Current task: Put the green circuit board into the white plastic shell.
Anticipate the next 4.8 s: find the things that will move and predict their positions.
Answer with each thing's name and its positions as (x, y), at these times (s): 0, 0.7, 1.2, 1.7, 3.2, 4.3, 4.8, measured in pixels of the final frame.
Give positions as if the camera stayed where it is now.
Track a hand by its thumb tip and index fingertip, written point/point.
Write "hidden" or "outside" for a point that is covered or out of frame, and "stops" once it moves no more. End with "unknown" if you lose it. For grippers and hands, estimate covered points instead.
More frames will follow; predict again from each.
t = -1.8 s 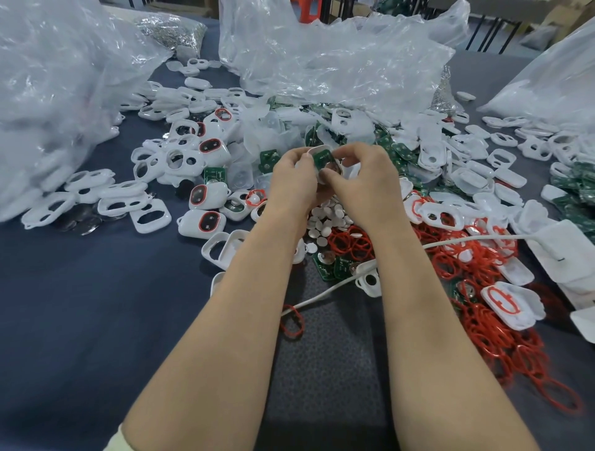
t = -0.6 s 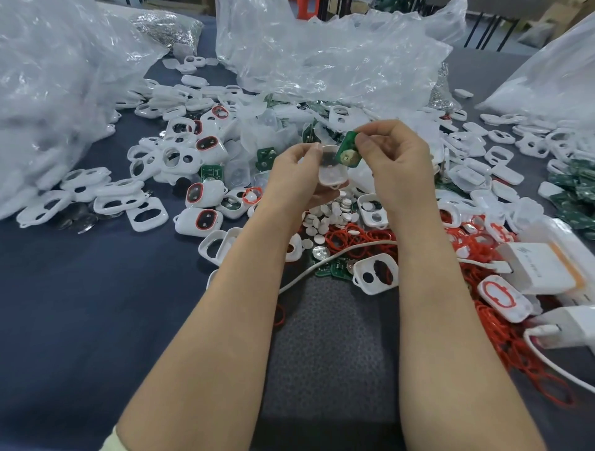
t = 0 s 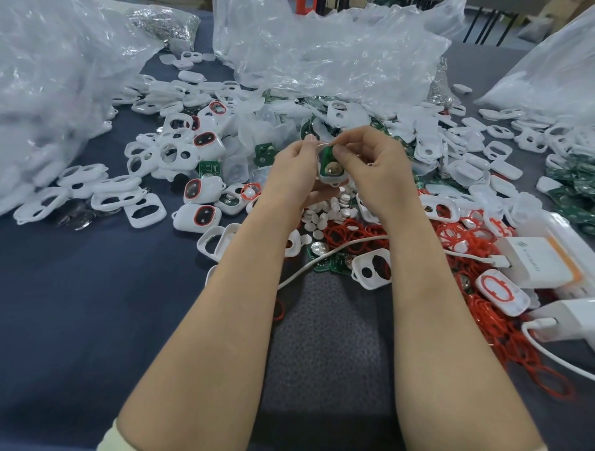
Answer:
green circuit board: (330, 162) (328, 163) (326, 162) (326, 161) (327, 162) (327, 157) (320, 153)
white shell with red and black window: (331, 167) (331, 168) (328, 167) (327, 165) (328, 165) (327, 158) (320, 154)
left hand: (310, 139)/(330, 149) (310, 140)/(327, 149) (310, 141)/(329, 150) (310, 141)/(329, 150) (314, 142)/(328, 149) (320, 148)/(326, 144) (315, 150)/(321, 140)

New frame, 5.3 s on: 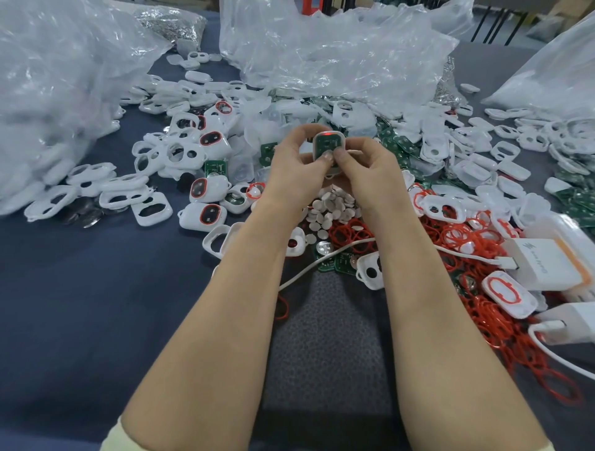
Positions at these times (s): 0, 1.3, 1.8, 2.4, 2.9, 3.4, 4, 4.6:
green circuit board: (327, 146) (325, 147) (294, 133) (308, 142) (323, 152) (324, 160) (340, 156) hidden
white shell with red and black window: (328, 150) (326, 151) (296, 135) (309, 145) (323, 153) (325, 163) (337, 163) (312, 150)
translucent white back cover: hidden hidden (368, 173) (360, 169) (364, 136) (341, 161) (343, 178) (317, 150)
left hand: (330, 157)/(333, 135) (331, 155)/(330, 136) (296, 137)/(290, 119) (310, 147)/(307, 131) (295, 129)/(321, 139) (302, 130)/(332, 148) (331, 154)/(338, 157) (305, 148)/(307, 143)
right hand: (334, 151)/(331, 148) (336, 149)/(330, 147) (400, 149)/(386, 142) (364, 161)/(366, 154) (369, 138)/(382, 126) (353, 142)/(345, 139) (358, 141)/(356, 141) (319, 147)/(326, 140)

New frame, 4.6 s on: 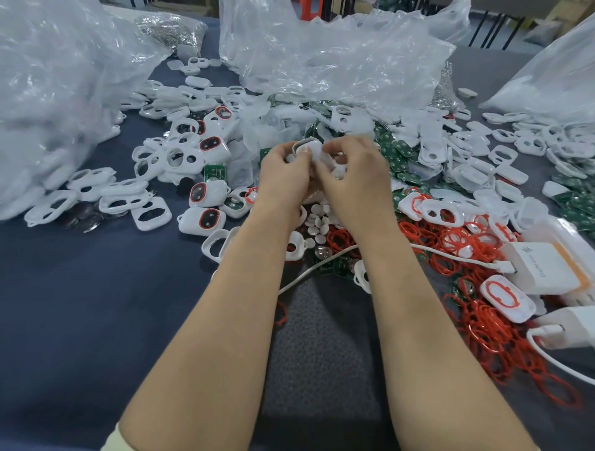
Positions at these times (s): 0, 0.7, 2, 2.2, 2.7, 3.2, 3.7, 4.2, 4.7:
white shell with red and black window: (310, 154) (307, 152) (327, 144) (325, 147) (328, 146) (349, 154) (336, 147) (336, 139) (328, 148)
translucent white back cover: (314, 154) (307, 149) (327, 143) (325, 145) (328, 144) (349, 153) (336, 146) (336, 137) hidden
left hand: (303, 152)/(305, 147) (289, 151)/(297, 142) (320, 142)/(323, 128) (318, 143)/(322, 131) (320, 157)/(316, 137) (342, 166)/(339, 160) (329, 161)/(333, 155) (304, 124)/(320, 145) (319, 152)/(320, 147)
right hand: (316, 151)/(324, 145) (307, 160)/(314, 146) (337, 145)/(331, 152) (334, 149)/(329, 156) (326, 156)/(325, 151) (359, 147)/(349, 144) (342, 154)/(333, 146) (332, 145)/(330, 130) (328, 158)/(321, 156)

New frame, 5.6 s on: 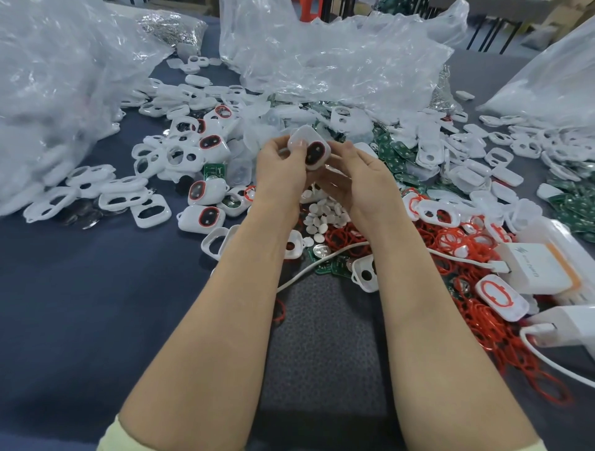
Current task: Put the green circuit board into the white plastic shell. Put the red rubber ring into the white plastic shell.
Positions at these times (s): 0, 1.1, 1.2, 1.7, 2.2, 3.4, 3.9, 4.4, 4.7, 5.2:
white shell with red and black window: (310, 148) (327, 146) (325, 146) (324, 146) (214, 66) hidden hidden hidden hidden hidden
white plastic shell: hidden hidden hidden hidden hidden (192, 132) (267, 125) (310, 141) (292, 139) (282, 135)
red rubber ring: (279, 312) (279, 312) (279, 312) (279, 312) (279, 312) (279, 312) (279, 312) (279, 312) (279, 312) (265, 293)
large clear plastic bag: (58, 95) (58, 95) (58, 95) (58, 95) outside (75, 105) stops
left hand: (299, 140)/(297, 140) (319, 147)/(317, 147) (319, 147)/(316, 147) (318, 143)/(313, 144) (157, 43)/(166, 41) (143, 118)/(155, 117) (249, 93)/(254, 106) (313, 145)/(316, 145) (290, 138)/(293, 137) (281, 128)/(279, 127)
right hand: (342, 144)/(318, 146) (327, 153)/(321, 149) (326, 155)/(321, 150) (328, 150)/(321, 146) (219, 67)/(214, 77) (198, 132)/(200, 130) (262, 146)/(247, 103) (321, 244)/(339, 232) (341, 182)/(332, 184) (271, 291)/(284, 291)

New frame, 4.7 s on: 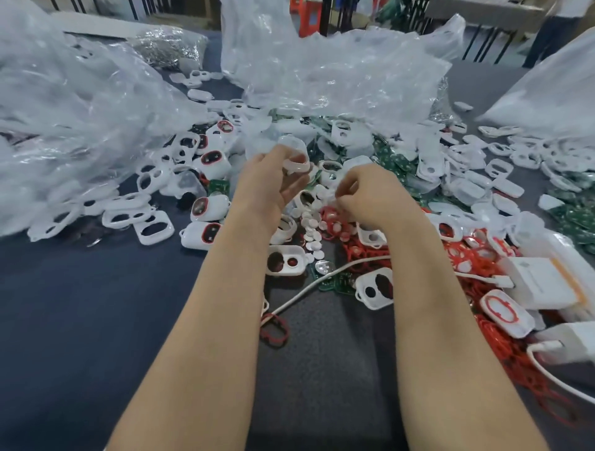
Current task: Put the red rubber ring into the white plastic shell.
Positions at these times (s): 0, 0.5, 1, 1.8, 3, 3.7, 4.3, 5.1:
white plastic shell: (294, 154) (285, 151) (307, 153) (319, 159) (328, 159) (328, 160) (333, 162) (329, 159)
red rubber ring: (273, 330) (268, 311) (333, 156) (320, 170) (333, 168) (334, 172) (337, 174) (332, 167)
left hand: (292, 154)/(295, 152) (283, 144)/(281, 143) (301, 157)/(306, 161) (321, 166)/(314, 169) (326, 159)/(332, 167) (324, 161)/(329, 168) (326, 164)/(331, 169) (320, 163)/(326, 163)
right hand: (344, 196)/(334, 198) (274, 308)/(288, 309) (336, 155)/(340, 152) (326, 167)/(331, 169) (346, 163)/(342, 161) (348, 164)/(342, 164) (351, 167)/(344, 166) (343, 164)/(338, 168)

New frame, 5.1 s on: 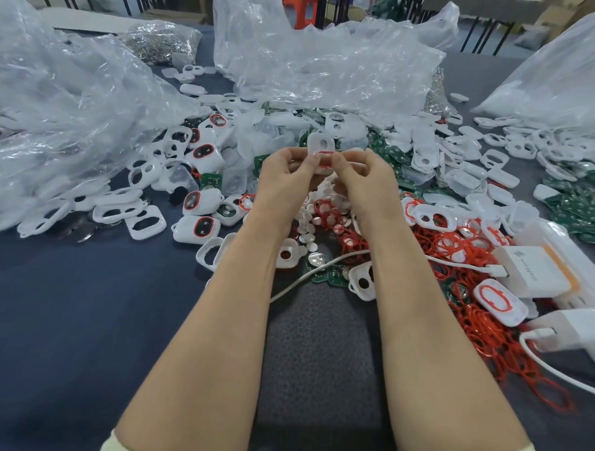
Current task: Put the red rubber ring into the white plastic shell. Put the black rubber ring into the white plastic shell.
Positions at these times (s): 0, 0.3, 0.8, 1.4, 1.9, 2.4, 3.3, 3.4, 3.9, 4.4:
white plastic shell: (322, 151) (323, 150) (320, 149) (310, 133) (138, 133) (152, 126) (329, 152) (326, 154) (324, 156) (321, 158)
red rubber ring: (324, 159) (324, 158) (323, 157) (237, 151) (154, 145) (170, 132) (329, 162) (332, 164) hidden hidden
black oval rubber piece: (178, 196) (178, 196) (178, 196) (178, 196) hidden hidden (328, 163) (332, 165) hidden hidden
left hand: (313, 155)/(319, 155) (312, 152)/(321, 155) (315, 158)/(317, 157) (308, 146)/(316, 138) (128, 128)/(141, 139) (159, 130)/(154, 124) (323, 166)/(329, 162) (325, 160)/(330, 166) (323, 160)/(328, 161) (319, 167)/(326, 165)
right hand: (335, 155)/(331, 160) (334, 155)/(326, 159) (322, 158)/(325, 160) (313, 135)/(305, 141) (175, 157)/(179, 161) (185, 178)/(183, 181) (336, 162)/(344, 156) (334, 165)/(337, 154) (328, 164)/(326, 160) (325, 168)/(324, 165)

